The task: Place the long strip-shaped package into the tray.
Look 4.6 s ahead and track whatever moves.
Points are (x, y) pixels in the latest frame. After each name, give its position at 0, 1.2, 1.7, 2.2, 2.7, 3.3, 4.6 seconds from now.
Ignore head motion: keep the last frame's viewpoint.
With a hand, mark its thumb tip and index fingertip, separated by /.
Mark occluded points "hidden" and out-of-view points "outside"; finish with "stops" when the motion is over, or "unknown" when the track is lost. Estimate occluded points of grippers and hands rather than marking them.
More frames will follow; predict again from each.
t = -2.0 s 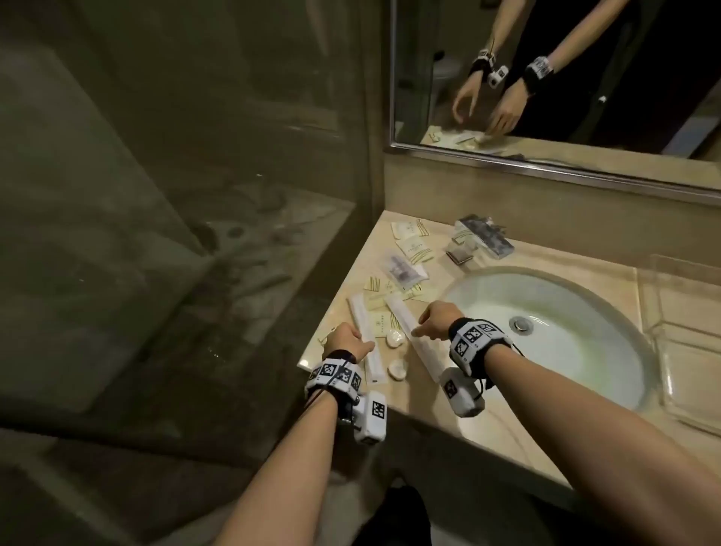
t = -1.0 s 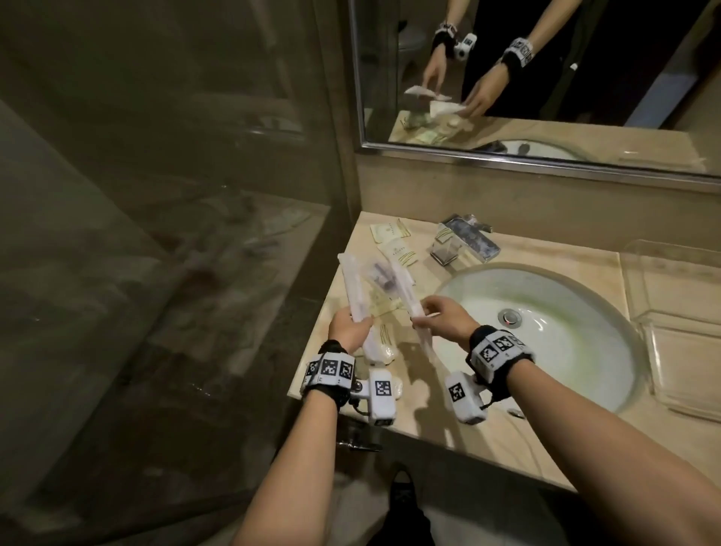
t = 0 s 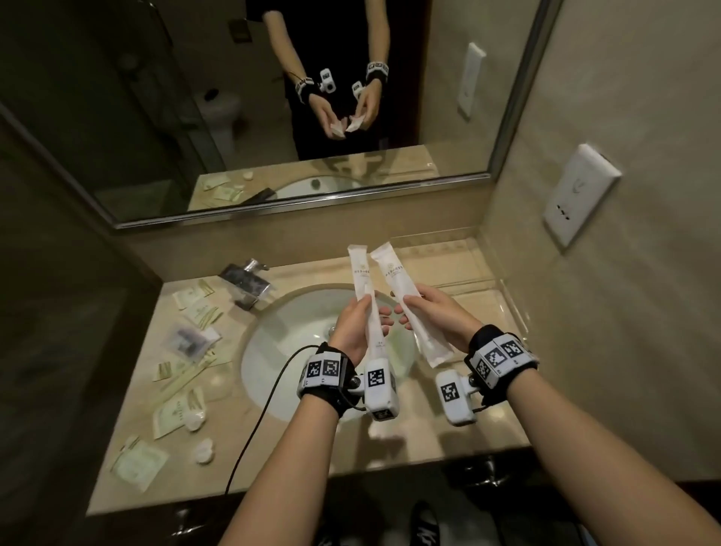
long white wrapped package: (367, 306) (423, 302) (446, 304) (476, 331) (473, 333) (467, 339) (454, 340)
long white wrapped package: (410, 304) (470, 324) (471, 331) (479, 339) (474, 342) (470, 345) hidden
left hand: (369, 297)/(381, 301) (423, 300)/(423, 301) (441, 306)/(438, 305) (474, 329)/(471, 326) (465, 338)/(461, 327) (462, 364)/(450, 331) (414, 309)/(413, 306)
right hand: (406, 299)/(398, 293) (475, 325)/(478, 323) (488, 337)/(486, 341) (496, 326)/(501, 336) (501, 328)/(499, 317) (483, 354)/(483, 323) (446, 288)/(445, 288)

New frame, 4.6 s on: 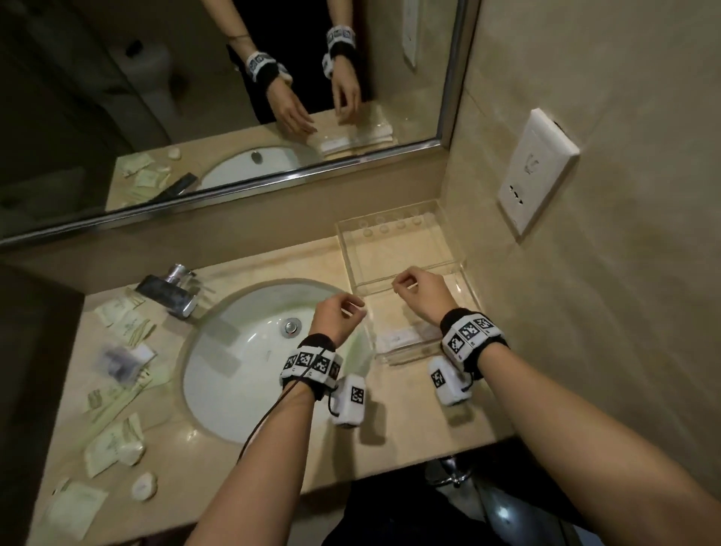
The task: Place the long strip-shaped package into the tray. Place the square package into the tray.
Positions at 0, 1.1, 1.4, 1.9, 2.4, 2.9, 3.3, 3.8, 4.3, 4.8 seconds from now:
square cream striped sachet: (77, 509) (77, 509) (77, 509) (85, 491) (77, 442) (134, 368) (233, 328) (339, 300) (373, 297) (345, 313)
square cream striped sachet: (112, 447) (112, 447) (112, 447) (117, 444) (100, 392) (176, 319) (267, 300) (381, 295) (420, 292) (396, 304)
left hand: (363, 312)/(361, 308) (107, 504)/(92, 497) (99, 495)/(68, 500) (81, 503)/(29, 516) (43, 461)/(32, 457) (87, 351)/(136, 350) (206, 319)/(238, 317) (332, 297)/(332, 295) (375, 308)/(368, 299) (343, 321)/(338, 313)
right hand: (397, 286)/(396, 285) (105, 455)/(103, 447) (120, 454)/(116, 437) (110, 451)/(116, 425) (84, 408)/(101, 389) (167, 324)/(170, 314) (260, 304)/(268, 287) (374, 283)/(379, 276) (423, 283)/(427, 276) (398, 298)/(401, 292)

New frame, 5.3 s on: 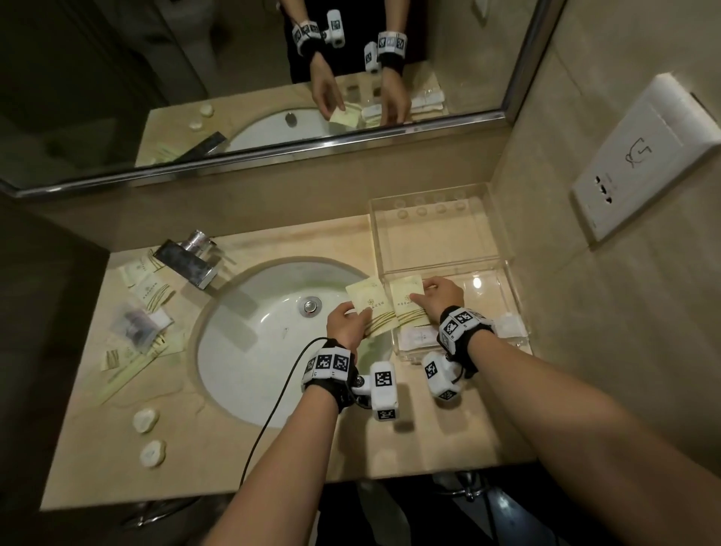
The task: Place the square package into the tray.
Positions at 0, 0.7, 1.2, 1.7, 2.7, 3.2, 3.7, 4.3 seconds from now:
square cream striped sachet: (372, 305) (413, 299) stops
square cream striped sachet: (152, 292) (152, 292) (152, 292) (152, 292) (152, 292) (152, 292) (142, 278) (150, 280)
left hand: (369, 312)/(363, 308) (393, 303)/(392, 294) (404, 310)/(402, 298) (387, 301)/(393, 298) (95, 407)/(98, 399) (94, 331)/(92, 324) (105, 296)/(110, 283) (136, 285)/(119, 278)
right hand: (411, 298)/(421, 291) (419, 294)/(423, 293) (417, 299)/(432, 293) (424, 282)/(432, 281) (144, 350)/(150, 340) (135, 302)/(149, 275) (133, 278)/(142, 273) (141, 282)/(149, 274)

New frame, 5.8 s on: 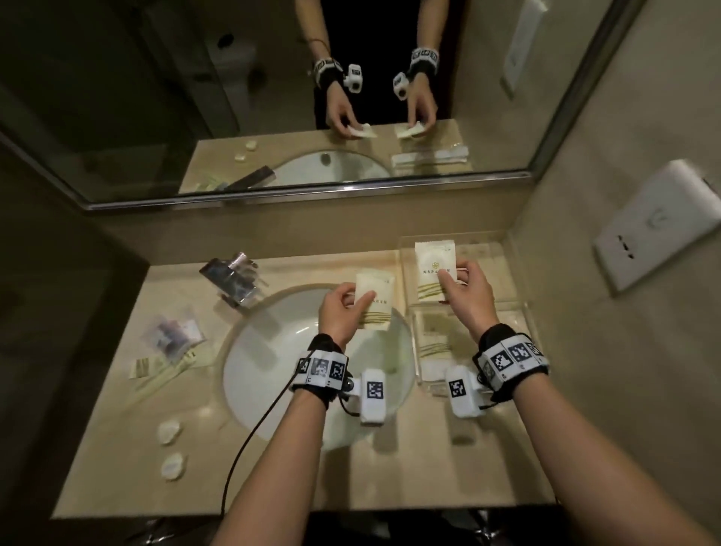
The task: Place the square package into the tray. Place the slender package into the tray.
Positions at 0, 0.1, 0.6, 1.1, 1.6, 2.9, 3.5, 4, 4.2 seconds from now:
square cream striped sachet: (436, 270) (456, 278) (447, 333) (436, 333) (441, 338) hidden hidden hidden hidden
square cream striped sachet: (374, 299) (396, 306) (407, 327) (411, 328) (418, 325) (432, 333) stops
left hand: (370, 293)/(362, 288) (394, 299)/(383, 296) (405, 329)/(395, 323) (404, 332)/(396, 326) (410, 329)/(403, 322) (410, 334)/(413, 326) (235, 377)/(236, 375) (159, 466)/(142, 456) (177, 474)/(147, 462)
right hand: (440, 271)/(447, 267) (463, 278)/(469, 272) (464, 335)/(466, 333) (449, 334)/(452, 331) (445, 315)/(446, 320) (444, 325)/(454, 325) (285, 335)/(288, 334) (176, 404)/(174, 402) (169, 431)/(165, 420)

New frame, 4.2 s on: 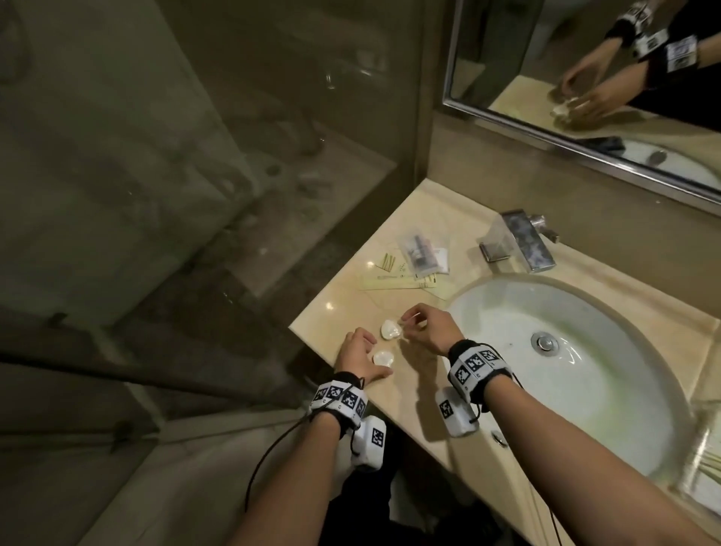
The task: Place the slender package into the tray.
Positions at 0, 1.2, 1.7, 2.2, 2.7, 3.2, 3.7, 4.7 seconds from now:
slender cream striped packet: (400, 283) (385, 277) (438, 256) (520, 267) (597, 334) outside outside outside
slender cream striped packet: (401, 268) (382, 286) (423, 257) (456, 300) (549, 325) (698, 408) outside (717, 451)
left hand: (393, 373)/(375, 345) (364, 305)/(357, 297) (422, 268)/(422, 266) (454, 281)/(455, 280) (555, 322)/(553, 307) (715, 410)/(701, 388) outside outside
right hand: (406, 336)/(404, 324) (396, 287)/(397, 278) (422, 257)/(439, 252) (531, 276)/(521, 277) (603, 346)/(624, 343) outside outside outside

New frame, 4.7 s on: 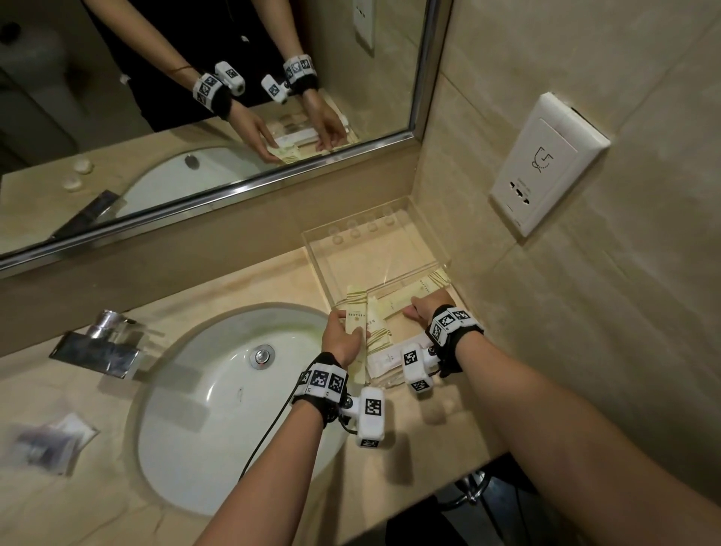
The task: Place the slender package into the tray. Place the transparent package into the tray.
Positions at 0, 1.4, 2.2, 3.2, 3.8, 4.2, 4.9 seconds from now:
slender cream striped packet: (357, 335) (405, 296) (400, 295) (397, 288) stops
transparent packet with white card: (72, 431) (72, 431) (72, 431) (72, 431) (72, 431) (72, 431) (81, 446)
left hand: (361, 330)/(351, 317) (387, 307)/(390, 293) (381, 315)/(393, 304) (301, 373)/(303, 369) (149, 441)/(154, 438) (22, 527)/(9, 524) (62, 488)/(16, 455)
right hand: (402, 304)/(416, 303) (427, 293)/(427, 296) (424, 301)/(423, 306) (349, 337)/(374, 318) (161, 397)/(175, 388) (45, 481)/(52, 460) (83, 465)/(40, 436)

